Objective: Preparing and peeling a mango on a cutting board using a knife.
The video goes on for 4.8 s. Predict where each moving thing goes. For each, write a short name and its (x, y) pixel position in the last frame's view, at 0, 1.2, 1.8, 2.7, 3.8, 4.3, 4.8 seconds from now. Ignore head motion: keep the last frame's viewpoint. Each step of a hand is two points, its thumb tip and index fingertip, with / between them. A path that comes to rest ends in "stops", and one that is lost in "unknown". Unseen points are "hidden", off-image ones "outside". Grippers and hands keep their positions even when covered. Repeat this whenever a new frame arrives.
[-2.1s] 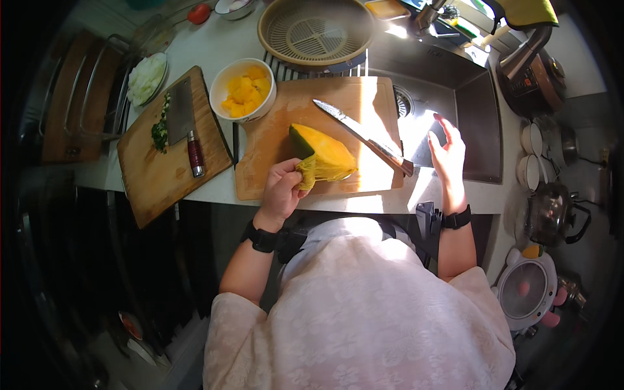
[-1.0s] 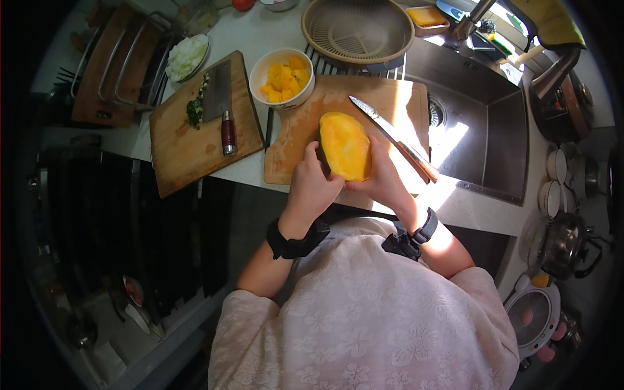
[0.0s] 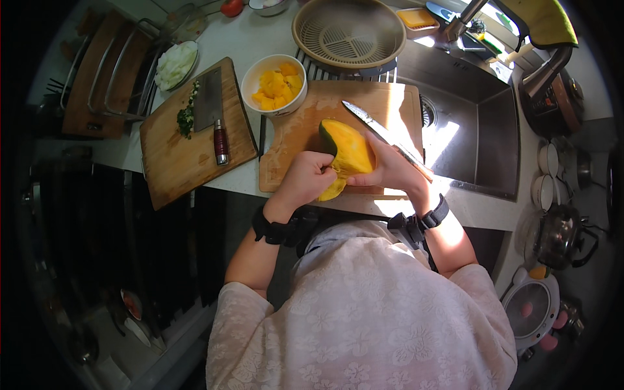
partly peeled mango: (347, 149) (338, 148) (341, 144) (333, 151) (332, 143) (332, 146) (341, 150)
left hand: (334, 171)/(332, 174) (325, 165)/(329, 153) (325, 152)/(333, 134) (312, 144)/(320, 136) (315, 148)/(320, 136) (318, 155)/(323, 143) (325, 166)/(332, 149)
right hand: (351, 181)/(352, 139) (342, 178)/(361, 131) (352, 170)/(350, 143) (343, 184)/(352, 136) (338, 176)/(344, 141) (339, 178)/(345, 141) (357, 178)/(347, 141)

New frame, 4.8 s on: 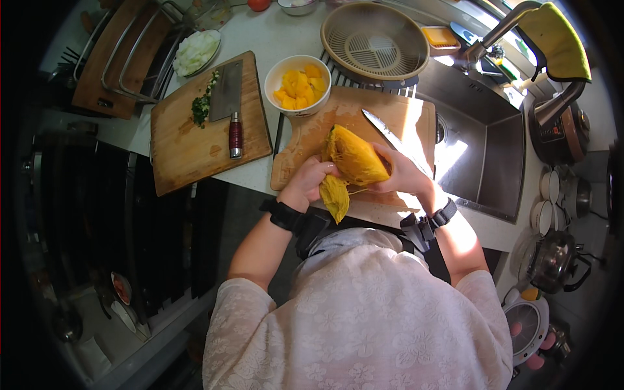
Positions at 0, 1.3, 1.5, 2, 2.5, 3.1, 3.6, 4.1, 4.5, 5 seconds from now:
partly peeled mango: (356, 157) (352, 161) (351, 160) (339, 158) (331, 158) (340, 162) (331, 162) (316, 166) (313, 168) (310, 160)
pointed knife with wooden handle: (399, 146) (399, 146) (399, 146) (399, 146) (400, 148) (401, 155) (379, 180) (357, 180) (414, 132) (354, 166)
left hand: (339, 171)/(346, 155) (324, 148)/(330, 136) (322, 148)/(329, 134) (312, 159)/(319, 144) (306, 177)/(310, 160) (328, 192)/(331, 170) (325, 193)/(327, 175) (320, 201)/(318, 178) (315, 204)/(312, 182) (315, 197)/(309, 172)
right hand: (370, 186)/(363, 149) (368, 188)/(361, 147) (370, 188)/(358, 141) (375, 178)/(370, 127) (406, 158)/(410, 152) (411, 170)/(409, 160) (394, 185)/(394, 178) (371, 190)/(375, 185) (403, 152)/(403, 135) (383, 183)/(374, 165)

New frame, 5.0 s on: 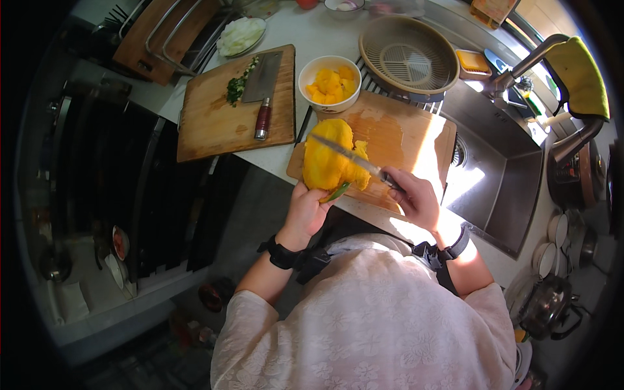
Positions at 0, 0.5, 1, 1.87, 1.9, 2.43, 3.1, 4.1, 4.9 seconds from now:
partly peeled mango: (329, 154) (311, 140) (302, 128) (354, 158) (354, 158) (353, 159) (349, 159) (345, 155) (342, 151)
pointed knife with wooden handle: (369, 167) (341, 186) (320, 174) (364, 190) (364, 190) (370, 191) (365, 182) (370, 175) (366, 166)
left hand: (326, 190)/(326, 166) (303, 169)/(307, 156) (302, 172)/(299, 149) (342, 196)/(343, 171) (342, 196)/(343, 171) (342, 196)/(342, 172) (341, 188)/(342, 169) (334, 181)/(337, 168) (332, 174)/(335, 164)
right hand: (393, 188)/(388, 170) (368, 198)/(358, 178) (346, 188)/(340, 168) (382, 207)/(379, 191) (382, 207)/(379, 191) (387, 208)/(384, 192) (382, 200)/(382, 183) (385, 193)/(386, 177) (379, 184)/(382, 170)

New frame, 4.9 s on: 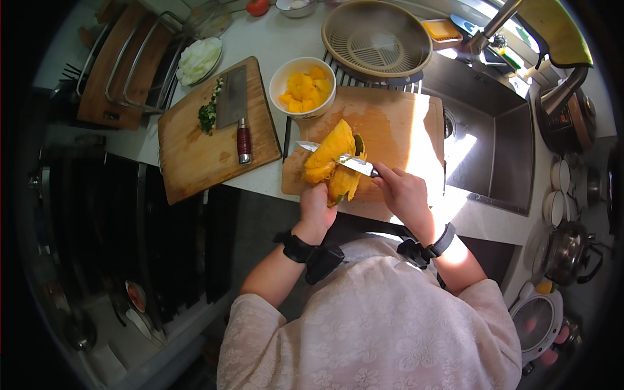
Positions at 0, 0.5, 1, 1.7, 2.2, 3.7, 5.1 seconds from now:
partly peeled mango: (331, 154) (329, 153) (333, 153) (346, 155) (340, 152) (344, 147) (348, 144)
pointed knife with wooden handle: (361, 166) (368, 169) (378, 172) (368, 171) (372, 174) (373, 158) (377, 158)
left hand: (327, 180)/(327, 169) (325, 181)/(323, 167) (322, 174)/(320, 163) (332, 171)/(334, 163) (326, 166)/(329, 158) (330, 176)/(331, 156) (326, 160)/(331, 149)
right hand: (378, 181)/(378, 166) (382, 184)/(383, 169) (392, 187)/(392, 172) (383, 186)/(381, 173) (386, 195)/(387, 177) (386, 177)/(387, 157) (387, 177)/(390, 154)

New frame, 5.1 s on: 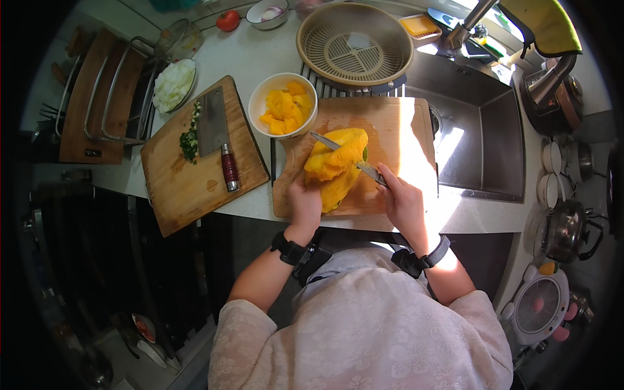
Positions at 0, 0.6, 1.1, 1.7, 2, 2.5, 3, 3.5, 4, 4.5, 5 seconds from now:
partly peeled mango: (336, 157) (334, 157) (336, 158) (346, 160) (346, 156) (347, 157) (331, 154) (322, 157) (334, 156) (347, 158) (358, 156)
pointed knife with wooden handle: (368, 170) (367, 168) (363, 162) (389, 164) (397, 160) (391, 160) (368, 175) (421, 171) (409, 161) (411, 158) (393, 186)
left hand: (315, 177)/(319, 165) (316, 182)/(319, 167) (328, 193)/(333, 176) (339, 182)/(344, 169) (341, 178)/(348, 162) (344, 189)/(347, 165) (320, 180)/(320, 167) (293, 171)/(290, 159) (293, 154)/(302, 139) (320, 178)/(329, 172) (341, 178)/(348, 168)
right hand: (380, 188)/(381, 164) (383, 184)/(377, 171) (377, 177)/(371, 168) (406, 184)/(401, 174) (411, 179)/(406, 168) (403, 177)/(402, 166) (381, 190)/(382, 174) (428, 193)/(423, 192) (428, 175)/(421, 173) (424, 174)/(420, 179) (417, 203)/(415, 191)

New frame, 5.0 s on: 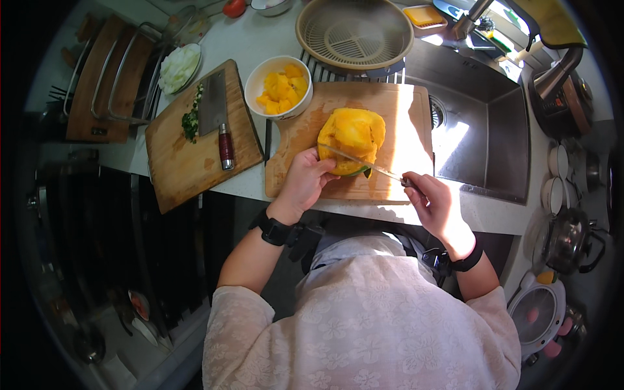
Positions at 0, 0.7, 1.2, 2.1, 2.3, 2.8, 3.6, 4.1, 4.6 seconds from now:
partly peeled mango: (351, 139) (357, 137) (357, 137) (352, 135) (353, 134) (358, 129) (351, 134) stops
pointed knife with wooden handle: (384, 172) (377, 171) (368, 160) (374, 155) (377, 152) (383, 157) (377, 154) (373, 151) (378, 156)
left hand: (332, 160)/(340, 151) (344, 164)/(351, 142) (346, 165)/(351, 145) (331, 166)/(338, 152) (339, 150)/(347, 142) (346, 141)/(353, 133) (338, 152)/(345, 146) (323, 159)/(326, 154) (334, 148)/(340, 145)
right hand: (408, 190)/(407, 178) (399, 192)/(396, 172) (385, 180)/(385, 160) (379, 168)/(380, 154) (382, 165)/(381, 152) (394, 181)/(395, 165) (386, 170)/(388, 155) (379, 163)/(380, 154) (387, 172)/(390, 162)

